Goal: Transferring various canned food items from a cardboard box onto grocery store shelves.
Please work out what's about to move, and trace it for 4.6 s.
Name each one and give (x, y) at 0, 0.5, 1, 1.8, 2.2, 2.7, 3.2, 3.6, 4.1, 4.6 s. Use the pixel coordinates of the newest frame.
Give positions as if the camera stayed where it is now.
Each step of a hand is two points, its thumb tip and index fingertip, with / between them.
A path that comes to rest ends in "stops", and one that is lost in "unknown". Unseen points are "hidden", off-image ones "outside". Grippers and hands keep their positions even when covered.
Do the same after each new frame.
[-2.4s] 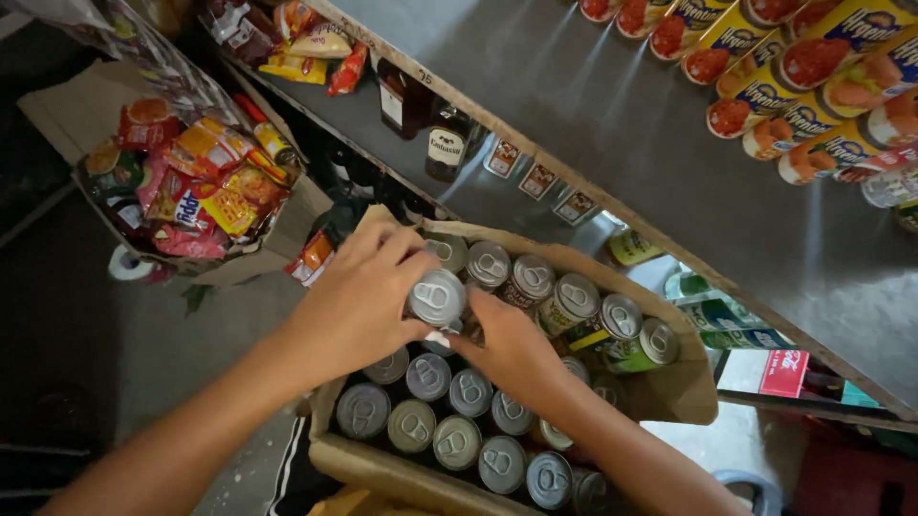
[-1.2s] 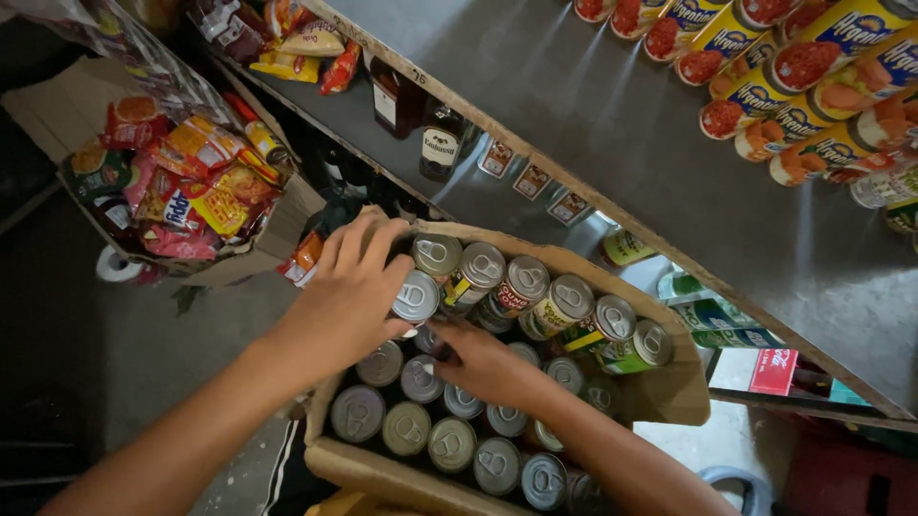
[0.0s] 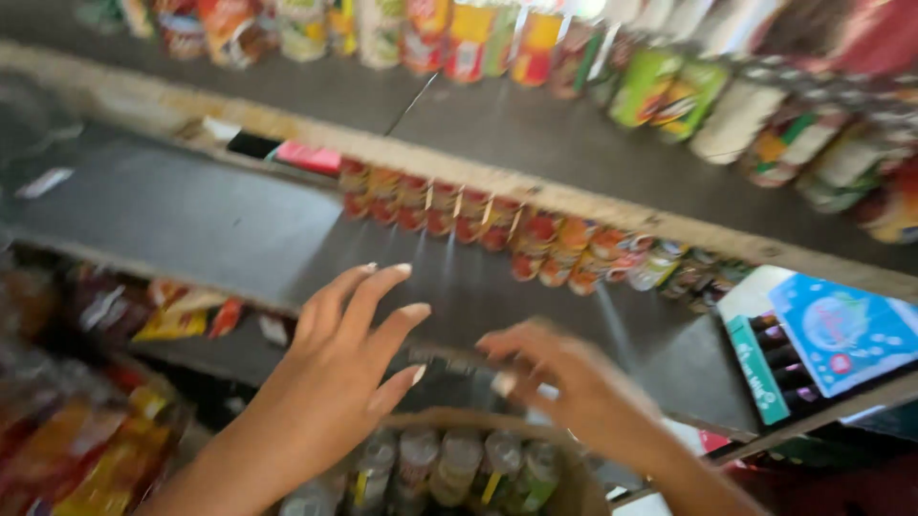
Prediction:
red Young's Town sardine can: (786, 143) (786, 143) (810, 129) (806, 126) (828, 122) (643, 337) (472, 416) (407, 454) (382, 488) (383, 487)
left hand: (415, 377)/(416, 312) (678, 172)/(707, 124) (784, 153)/(830, 90) (793, 180)/(795, 94) (799, 186)/(793, 100) (641, 411)/(621, 297) (454, 483)/(445, 398) (378, 510)/(385, 422) outside/(370, 465) outside/(368, 460)
right hand: (511, 393)/(489, 347) (900, 113)/(908, 90) (829, 141)/(854, 104) (818, 125)/(860, 92) (849, 151)/(873, 94) (645, 399)/(684, 280) (462, 470)/(473, 383) (402, 496)/(408, 429) outside/(387, 458) outside/(395, 473)

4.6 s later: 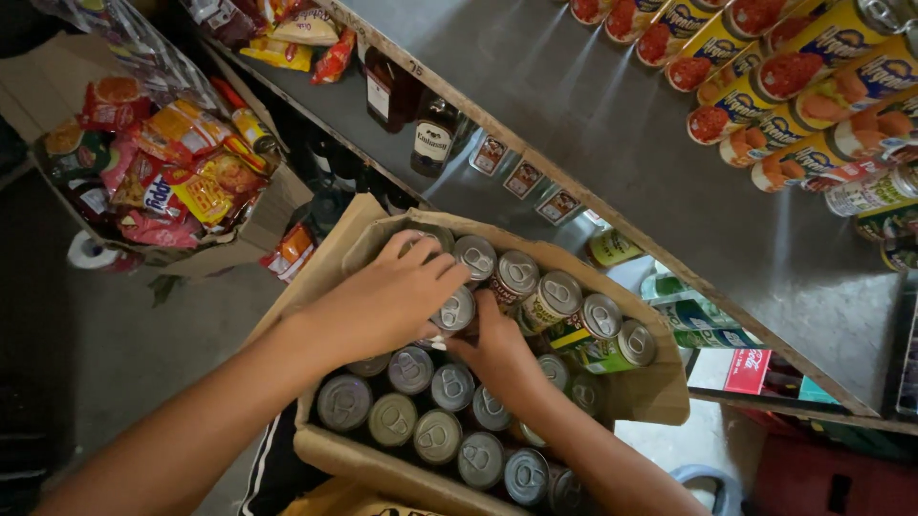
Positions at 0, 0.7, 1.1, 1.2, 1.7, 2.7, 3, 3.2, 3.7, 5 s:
red Young's Town sardine can: (452, 311) (446, 318) (445, 313) (446, 313) (452, 318) hidden hidden hidden hidden (509, 339)
left hand: (431, 337)/(460, 282) (424, 340)/(464, 279) (425, 338)/(466, 276) (427, 338)/(469, 274) (428, 339)/(473, 279) (853, 166)/outside outside outside outside outside
right hand: (447, 344)/(468, 304) (442, 353)/(452, 311) (447, 345)/(458, 306) (448, 344)/(459, 307) (449, 346)/(462, 303) (857, 262)/(868, 215) outside outside outside (846, 315)/outside

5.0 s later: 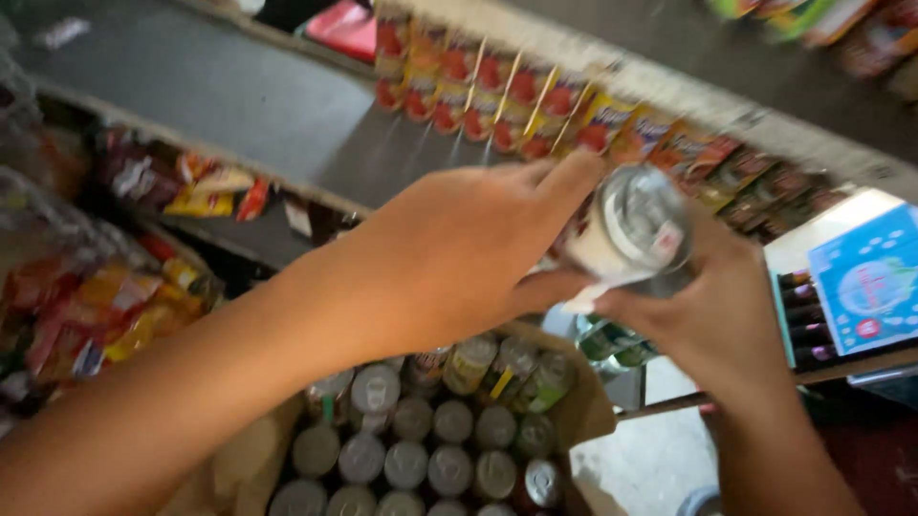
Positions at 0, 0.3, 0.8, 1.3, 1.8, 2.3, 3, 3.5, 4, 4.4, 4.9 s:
white-label can: (622, 229) (492, 337) (437, 393) (425, 400) (424, 409) (420, 403) (418, 403) (415, 405) hidden hidden hidden
left hand: (591, 288)/(580, 191) (450, 383)/(453, 317) (373, 431)/(391, 378) (376, 431)/(393, 379) (376, 429)/(398, 367) (369, 414)/(399, 362) (365, 428)/(386, 348) (362, 427)/(389, 348) (372, 328)/(402, 275) outside outside
right hand: (587, 303)/(617, 215) (488, 380)/(498, 315) (437, 428)/(451, 389) (425, 429)/(436, 382) (413, 445)/(438, 385) (414, 440)/(443, 366) (427, 430)/(440, 394) (425, 430)/(431, 403) unknown

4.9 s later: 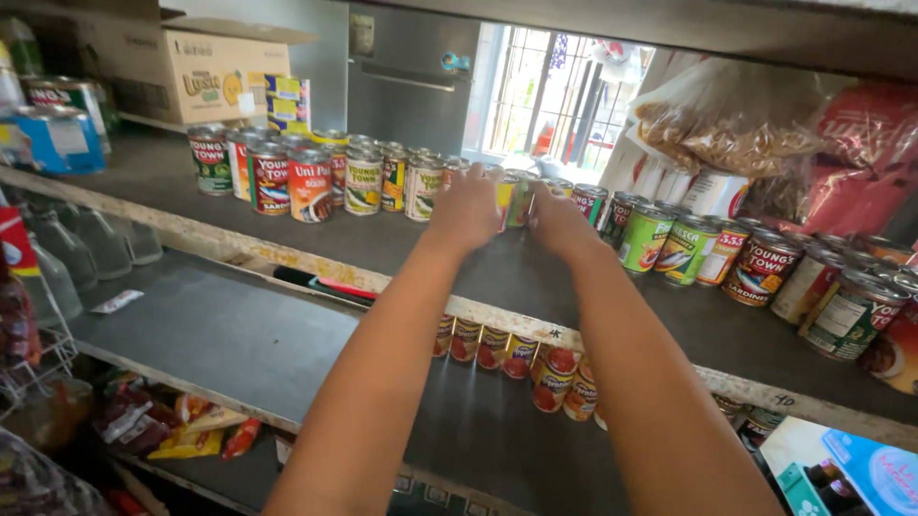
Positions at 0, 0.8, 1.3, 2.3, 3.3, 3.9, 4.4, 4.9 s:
yellow and red can: (502, 202) (508, 211) (569, 261) outside outside outside outside outside
left hand: (497, 209)/(499, 176) (502, 218)/(495, 196) (535, 296)/(544, 228) outside outside outside outside outside
right hand: (531, 216)/(529, 185) (507, 238)/(511, 193) (549, 288)/(583, 233) outside outside outside outside outside

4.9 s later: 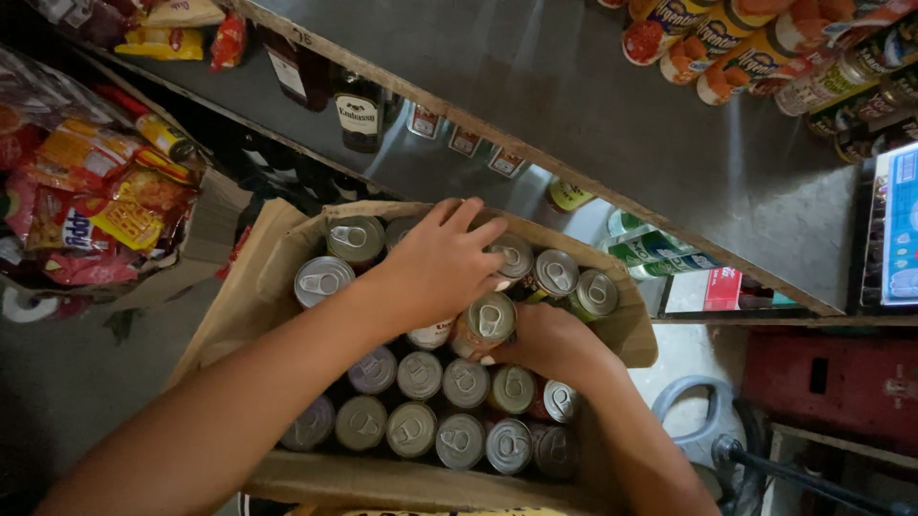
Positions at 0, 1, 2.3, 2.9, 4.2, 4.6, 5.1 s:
green Fresca can: hidden outside outside outside (670, 315) (581, 333) (570, 332)
left hand: (491, 284)/(500, 255) (522, 282)/(529, 244) outside outside (647, 353)/(703, 268) (547, 348)/(588, 305) (535, 345)/(570, 308)
right hand: (489, 361)/(507, 339) (555, 351)/(559, 307) outside outside (635, 339)/(691, 283) (558, 359)/(594, 310) (558, 362)/(580, 311)

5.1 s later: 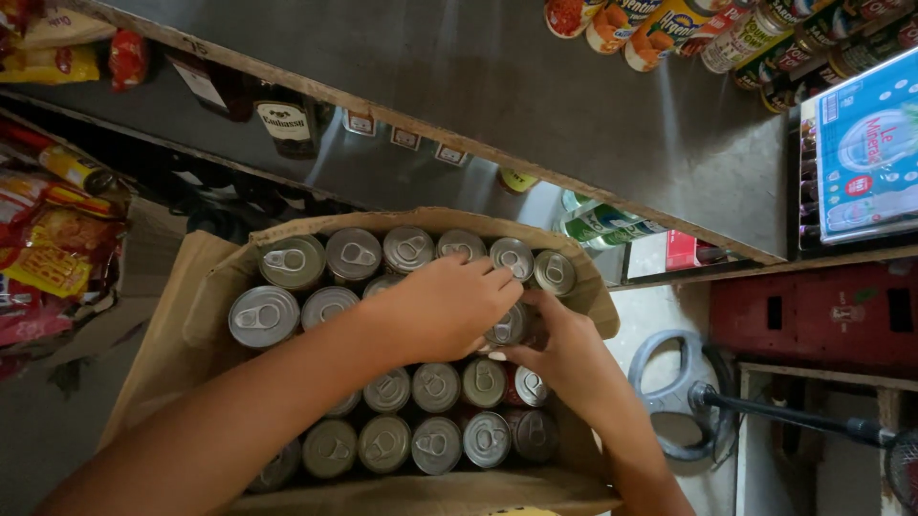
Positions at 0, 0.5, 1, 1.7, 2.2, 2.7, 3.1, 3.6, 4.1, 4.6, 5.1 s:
green Fresca can: (506, 324) (508, 317) (505, 318) (513, 348) (513, 348) (513, 348) (513, 348) (513, 348) (513, 348) hidden hidden
green Fresca can: outside outside outside outside outside outside outside outside outside (739, 302) (576, 333)
left hand: (475, 342)/(503, 300) (499, 338)/(524, 279) (488, 341)/(519, 286) (514, 335)/(536, 287) outside outside outside outside unknown
right hand: (501, 354)/(517, 301) (522, 368)/(530, 340) (521, 353)/(538, 327) (556, 365)/(563, 319) outside outside outside outside unknown

